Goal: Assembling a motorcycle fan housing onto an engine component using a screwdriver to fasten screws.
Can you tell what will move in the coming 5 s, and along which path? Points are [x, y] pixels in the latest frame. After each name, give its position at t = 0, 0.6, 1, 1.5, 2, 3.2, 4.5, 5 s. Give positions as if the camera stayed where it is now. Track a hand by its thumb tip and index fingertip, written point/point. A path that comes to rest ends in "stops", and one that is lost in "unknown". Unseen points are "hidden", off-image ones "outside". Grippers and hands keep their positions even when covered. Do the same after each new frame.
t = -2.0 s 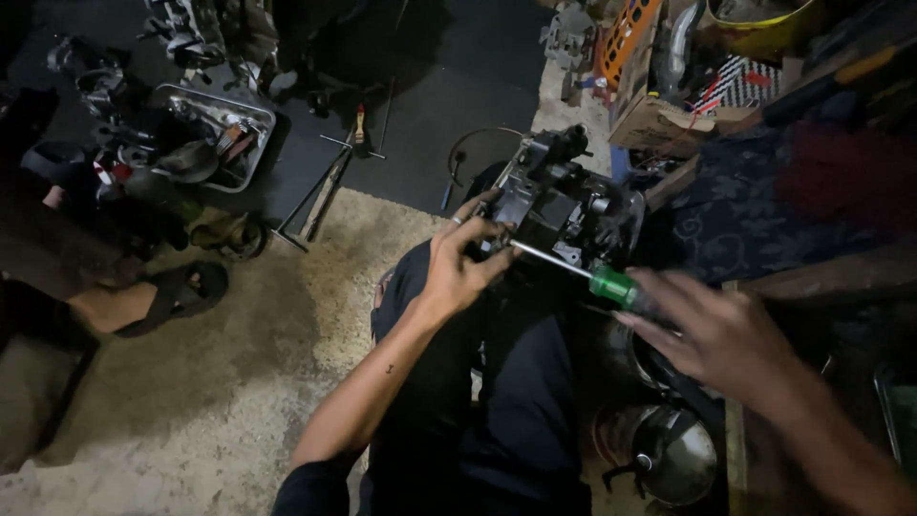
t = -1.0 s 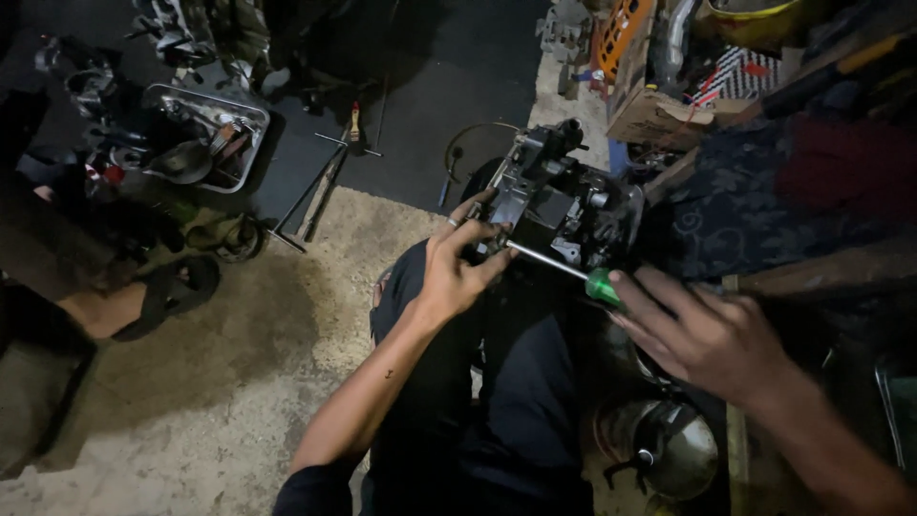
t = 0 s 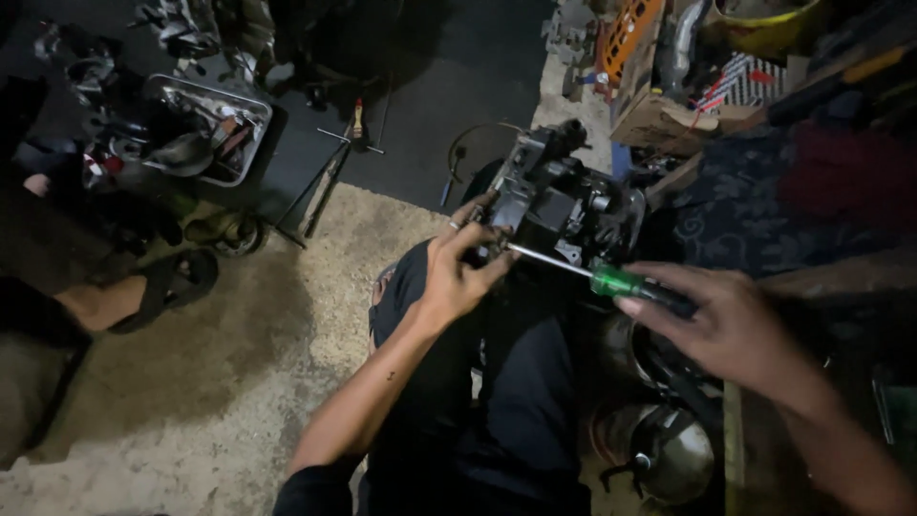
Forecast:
green-handled screwdriver: [602, 278] [596, 280] [601, 278] [591, 280] [668, 232] [602, 222] [607, 229] [564, 263]
radiator with black fan housing: [532, 198] [532, 196] [537, 198] [531, 193] [509, 200] [498, 254] [500, 239] [453, 154]
left hand: [514, 248]/[503, 237] [512, 245]/[500, 237] [513, 251]/[500, 241] [510, 246]/[498, 237] [482, 256]/[461, 249] [448, 287]/[430, 220] [471, 265]/[426, 202] [465, 212]/[387, 133]
right hand: [629, 311]/[620, 270] [626, 316]/[626, 275] [630, 309]/[627, 273] [619, 317]/[616, 277] [664, 274]/[681, 246] [561, 248]/[596, 225] [563, 252]/[602, 229] [566, 296]/[580, 253]

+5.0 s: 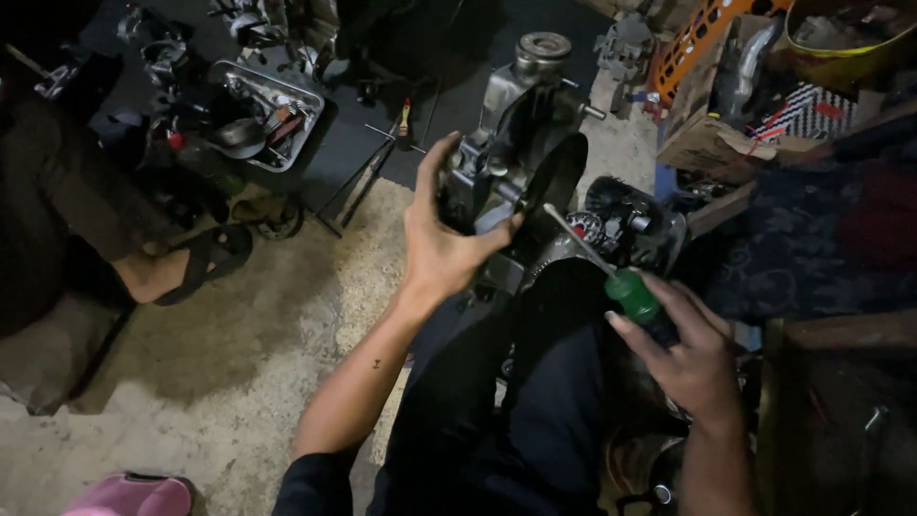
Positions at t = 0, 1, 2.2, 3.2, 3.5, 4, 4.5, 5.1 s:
green-handled screwdriver: [616, 280] [623, 276] [632, 276] [625, 285] [627, 278] [630, 288] [632, 290] [616, 295]
radiator with black fan housing: [519, 161] [522, 168] [519, 169] [518, 170] [514, 169] [523, 181] [527, 186] [515, 180]
left hand: [524, 219]/[457, 134] [517, 227]/[463, 146] [516, 234]/[462, 159] [517, 238]/[459, 164] [514, 238]/[456, 165] [520, 244]/[468, 171] [517, 250]/[469, 175] [510, 244]/[456, 168]
right hand: [614, 313]/[635, 271] [638, 303]/[651, 265] [708, 316]/[721, 254] [687, 331]/[698, 301] [661, 346]/[706, 291] [683, 327]/[693, 289] [700, 309]/[704, 322] [668, 339]/[671, 305]

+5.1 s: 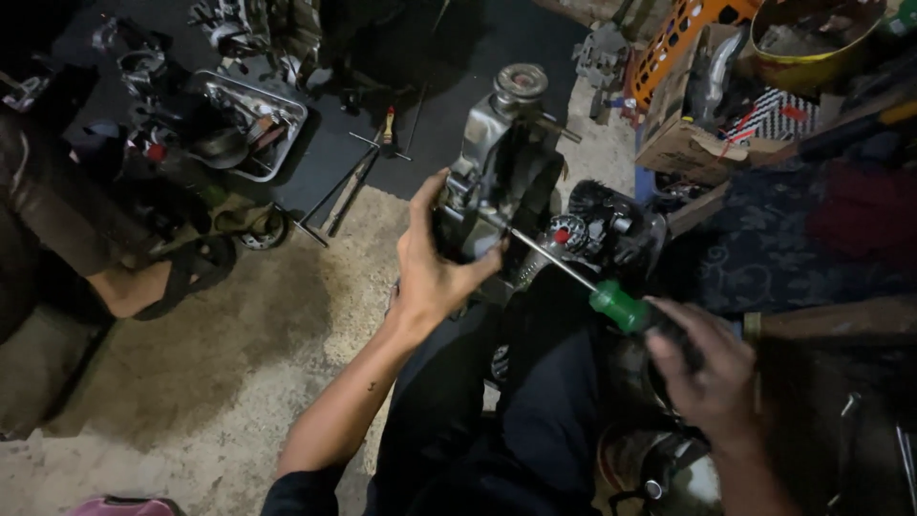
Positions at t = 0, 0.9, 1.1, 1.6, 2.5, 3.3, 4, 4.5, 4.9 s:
right hand: [652, 336]/[655, 303] [624, 349]/[647, 289] [619, 338]/[644, 305] [636, 325]/[627, 285] [644, 327]/[635, 291] [643, 301]/[628, 315] [630, 334]/[631, 305] [624, 340]/[649, 298] [623, 295]/[621, 313]

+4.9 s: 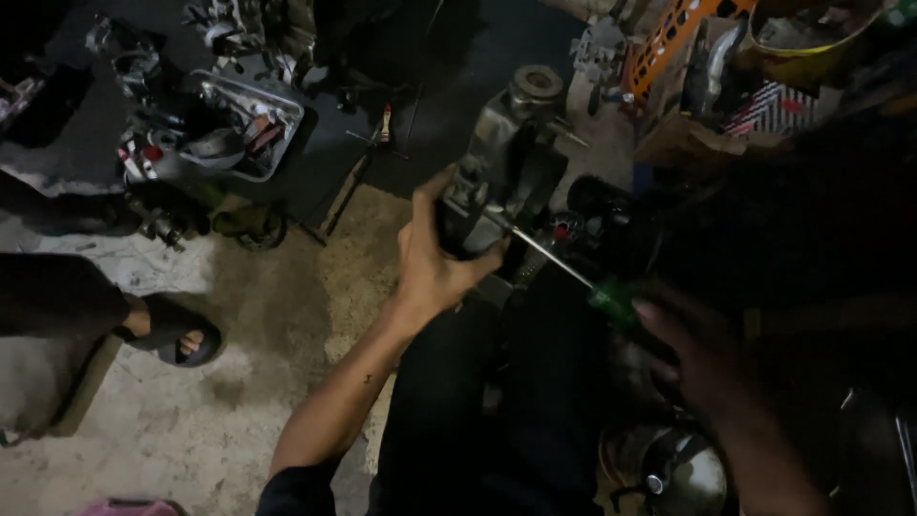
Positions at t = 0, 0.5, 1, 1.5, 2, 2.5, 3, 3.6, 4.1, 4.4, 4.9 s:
right hand: [620, 298]/[619, 316] [613, 337]/[636, 303] [615, 346]/[630, 285] [612, 332]/[622, 311] [637, 353]/[648, 306] [631, 332]/[628, 301] [636, 333]/[622, 302] [623, 326]/[604, 303] [607, 323]/[616, 298] [625, 325]/[618, 291] [611, 355]/[602, 329]

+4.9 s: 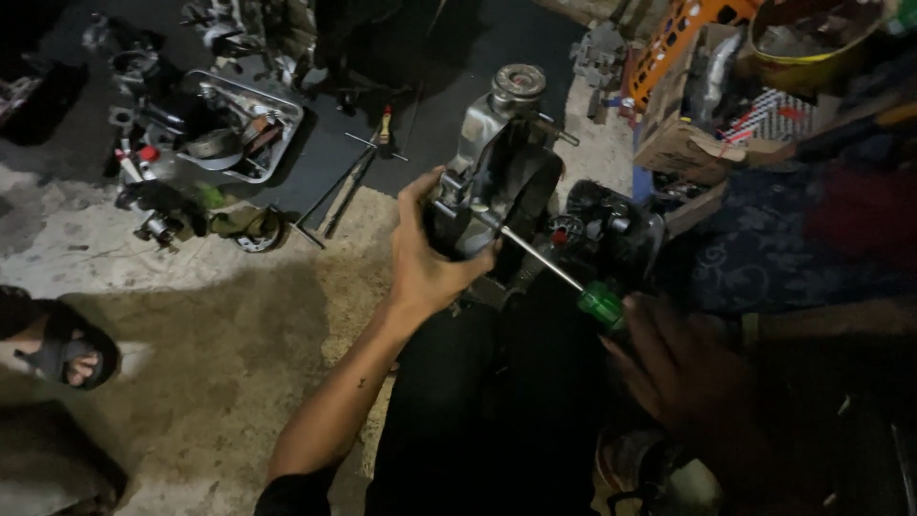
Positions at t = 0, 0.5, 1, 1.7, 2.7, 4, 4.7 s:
green-handled screwdriver: [589, 295] [599, 288] [589, 289] [596, 292] [586, 290] [691, 248] [599, 236]
radiator with black fan housing: [499, 182] [503, 179] [499, 178] [503, 184] [496, 179] [464, 176] [481, 224]
left hand: [497, 244]/[440, 170] [504, 243]/[446, 175] [500, 239]/[440, 168] [500, 249]/[447, 175] [488, 241]/[438, 176] [463, 226]/[397, 164] [448, 248]/[389, 211]
right hand: [613, 359]/[604, 333] [621, 344]/[637, 302] [631, 321]/[645, 265] [614, 335]/[633, 308] [608, 334]/[619, 312] [672, 288]/[663, 278] [549, 268]/[571, 243]

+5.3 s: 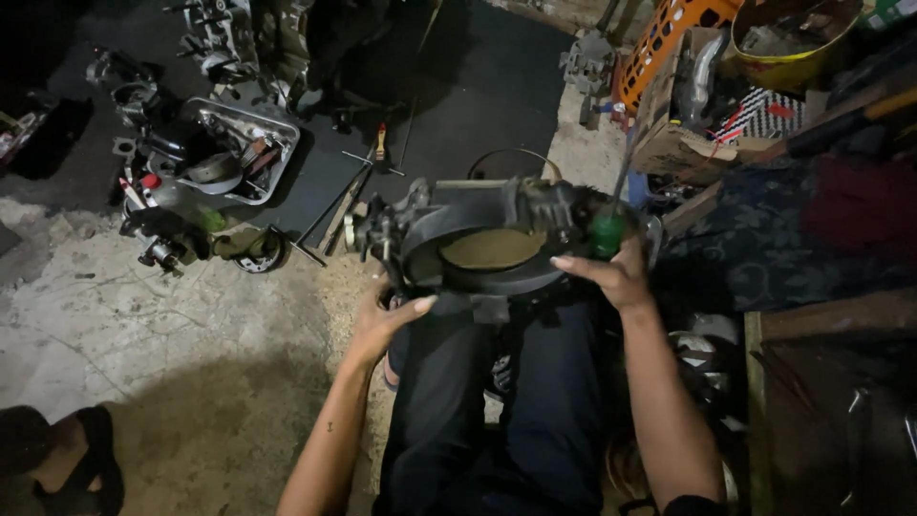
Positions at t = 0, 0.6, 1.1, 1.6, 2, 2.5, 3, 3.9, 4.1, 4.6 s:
green-handled screwdriver: [612, 218] [590, 209] [579, 196] [580, 163] [637, 200] [608, 262] [603, 258] [617, 252] [622, 256] [617, 242]
radiator with black fan housing: [480, 247] [466, 245] [477, 243] [478, 237] [482, 228] [480, 225] [478, 226] [474, 223] stops
left hand: [439, 299]/[422, 270] [468, 361]/[442, 288] [538, 255]/[543, 179] [516, 220]/[510, 155] [512, 210]/[505, 139] [517, 212]/[512, 146] [523, 213]/[516, 147] [528, 202]/[511, 130] [530, 200]/[516, 135] [517, 196]/[503, 125]
right hand: [553, 250]/[569, 209] [551, 258]/[563, 199] [541, 252]/[553, 188] [544, 214]/[570, 172] [610, 222]/[627, 213] [612, 295]/[612, 263] [611, 287]/[609, 252] [623, 286]/[639, 244] [623, 305]/[640, 242] [642, 281]/[648, 250]

